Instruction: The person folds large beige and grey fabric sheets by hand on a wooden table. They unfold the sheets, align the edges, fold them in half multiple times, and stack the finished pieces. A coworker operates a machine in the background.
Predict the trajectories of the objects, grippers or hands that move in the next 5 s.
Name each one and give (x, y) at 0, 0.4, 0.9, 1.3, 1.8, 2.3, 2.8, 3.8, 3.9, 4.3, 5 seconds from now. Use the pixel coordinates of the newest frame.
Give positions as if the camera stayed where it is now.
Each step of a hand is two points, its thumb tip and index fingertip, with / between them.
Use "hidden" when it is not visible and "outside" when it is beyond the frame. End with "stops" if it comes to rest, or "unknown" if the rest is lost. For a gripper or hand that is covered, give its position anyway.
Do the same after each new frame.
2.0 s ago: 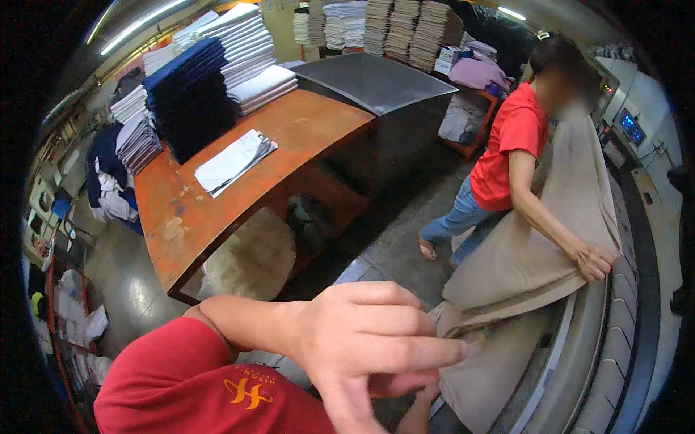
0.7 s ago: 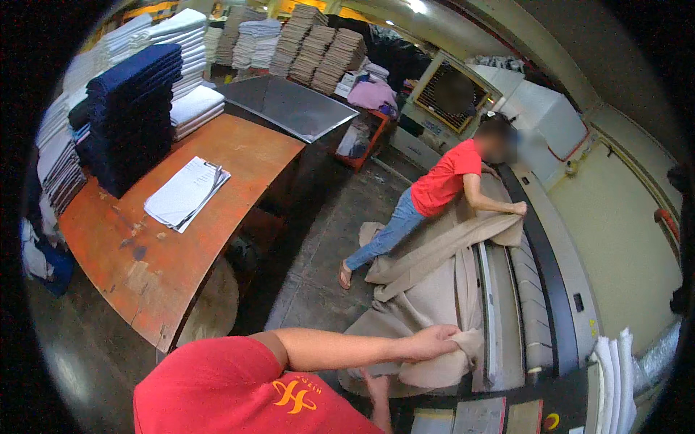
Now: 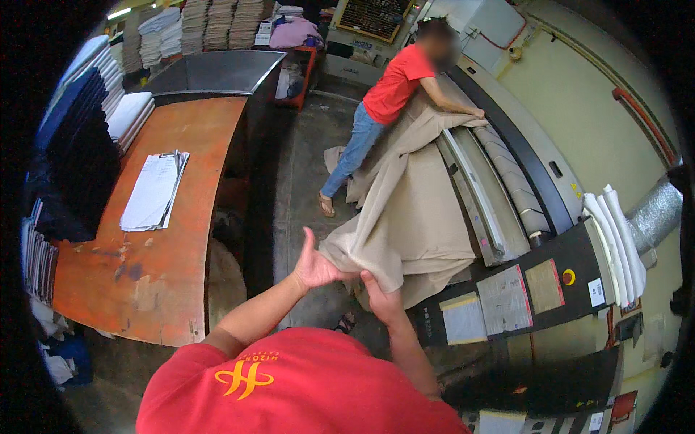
large beige fabric sheet: (407, 233) (404, 268) (385, 286) (385, 343) (342, 364) (332, 374) (299, 374) outside outside outside outside
left hand: (305, 229)/(353, 244) (251, 240)/(259, 235) (324, 329)/(334, 329) (419, 430)/outside (321, 390)/(357, 402) (274, 365)/(285, 364) outside outside outside outside outside
right hand: (363, 274)/(360, 264) (518, 329)/(510, 300) (412, 367)/(407, 362) (351, 386)/(356, 373) (383, 418)/(375, 404) outside/(404, 432) (290, 409)/(316, 395) outside outside outside outside

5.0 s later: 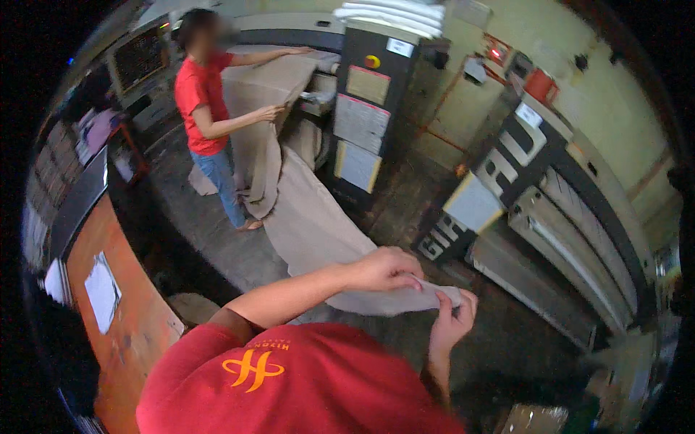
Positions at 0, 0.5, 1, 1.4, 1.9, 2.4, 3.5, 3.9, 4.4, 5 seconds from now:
large beige fabric sheet: (320, 233) (315, 238) (352, 257) (338, 244) (261, 212) (243, 229) (272, 231) (302, 243) (345, 250) (321, 251)
left hand: (415, 288)/(416, 282) (455, 304)/(461, 297) (367, 214)/(360, 210) (343, 185)/(338, 184) (341, 235)/(334, 231) (318, 269)/(312, 262) (364, 285)/(360, 279) (314, 218)/(309, 215) (294, 201)/(294, 194) (396, 270)/(404, 261)
right hand: (442, 294)/(447, 293) (482, 306)/(484, 297) (574, 339)/(567, 333) (565, 312)/(563, 306) (349, 298)/(338, 288) (334, 289)/(317, 284) (362, 286)/(360, 281) (385, 278)/(386, 273) (492, 292)/(494, 287) (436, 281)/(439, 265)

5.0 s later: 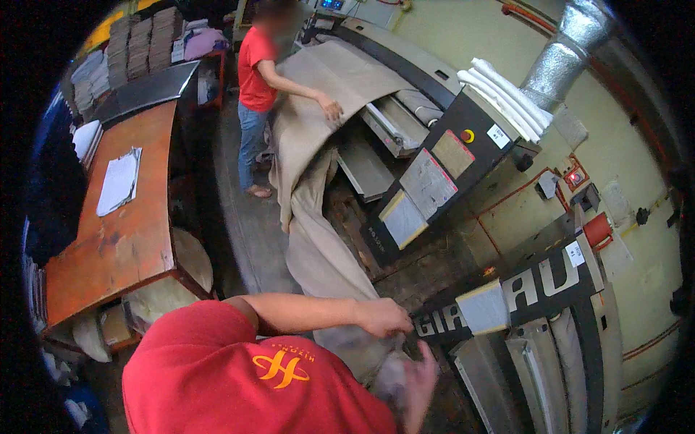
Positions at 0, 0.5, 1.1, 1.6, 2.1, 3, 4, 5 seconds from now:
large beige fabric sheet: (337, 282) (359, 330) (281, 288) (232, 315) (168, 403) (138, 364) (170, 373) (169, 376)
left hand: (391, 335)/(402, 331) (354, 302)/(354, 309) (261, 349)/(266, 344) (199, 378)/(200, 375) (139, 362)/(137, 357) (181, 388)/(176, 382) (135, 417)/(134, 413) (115, 340)/(117, 337)
right hand: (420, 363)/(431, 351) (436, 323)/(441, 317) (334, 64)/(343, 44) outside (167, 355)/(157, 332) (80, 317)/(80, 313) (187, 238)/(187, 236) (158, 361)/(165, 355)

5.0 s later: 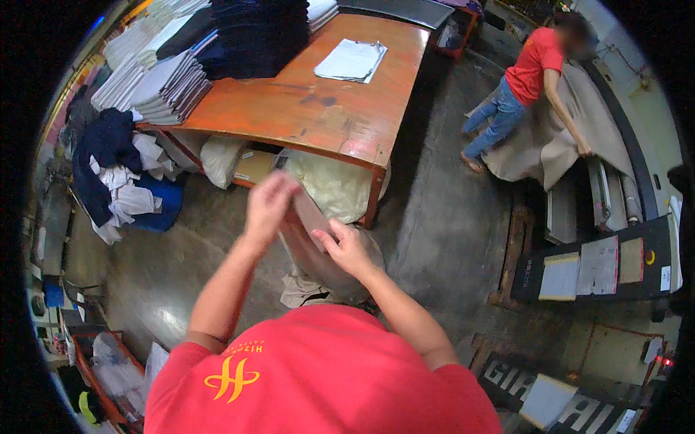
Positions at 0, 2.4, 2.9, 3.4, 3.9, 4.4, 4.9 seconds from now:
large beige fabric sheet: (320, 255) (267, 167) (199, 220) (149, 284) (179, 248) (130, 202) (175, 197)
right hand: (318, 234)/(329, 233) (381, 249)/(384, 226) (326, 240)/(320, 231) (263, 275)/(263, 274) (194, 75)/(193, 72) unknown

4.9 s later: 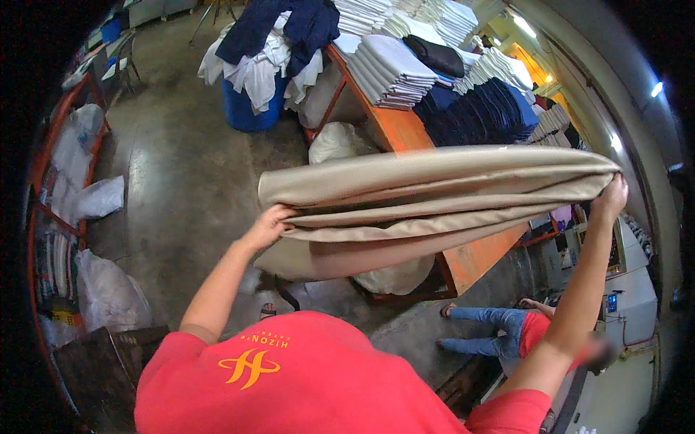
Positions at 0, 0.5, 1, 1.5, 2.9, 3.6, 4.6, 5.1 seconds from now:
large beige fabric sheet: (429, 206) (428, 246) (454, 264) (465, 291) (433, 308) (434, 316) (391, 258) (392, 281)
left hand: (285, 230)/(296, 215) (309, 259)/(311, 248) (310, 285)/(311, 280) (337, 264)/(335, 255) (297, 250)/(309, 245) (299, 256)/(311, 253) (286, 51)/(297, 31) (436, 162)/(439, 157)
right hand: (619, 170)/(614, 165) (581, 202)/(577, 200) (599, 231)/(596, 228) (610, 265)/(608, 261) (561, 320)/(561, 321) (557, 324)/(557, 324) (514, 294)/(513, 285) (484, 232)/(483, 222)

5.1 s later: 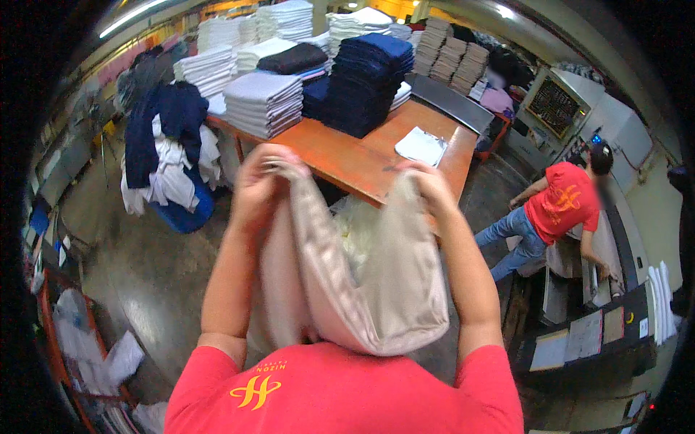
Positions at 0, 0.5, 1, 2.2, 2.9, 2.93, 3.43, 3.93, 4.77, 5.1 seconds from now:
large beige fabric sheet: (342, 282) (331, 271) (343, 230) (441, 141) (439, 147) (439, 145) (443, 133) (429, 164) (420, 179) (419, 181)
left hand: (286, 171)/(287, 165) (344, 200)/(357, 192) (325, 143)/(335, 138) (341, 3)/outside (408, 66)/(408, 63) (410, 66)/(410, 63) (428, 53)/(429, 53) (422, 109)/(420, 105) (355, 193)/(350, 192) (353, 192)/(348, 190)
right hand: (407, 178)/(400, 171) (363, 199)/(368, 183) (350, 286)/(359, 284) (550, 76)/(553, 73) (503, 120)/(504, 116) (502, 119)/(503, 114) (503, 92)/(505, 89) (476, 138)/(480, 133) (432, 234)/(438, 225) (431, 238)/(433, 241)

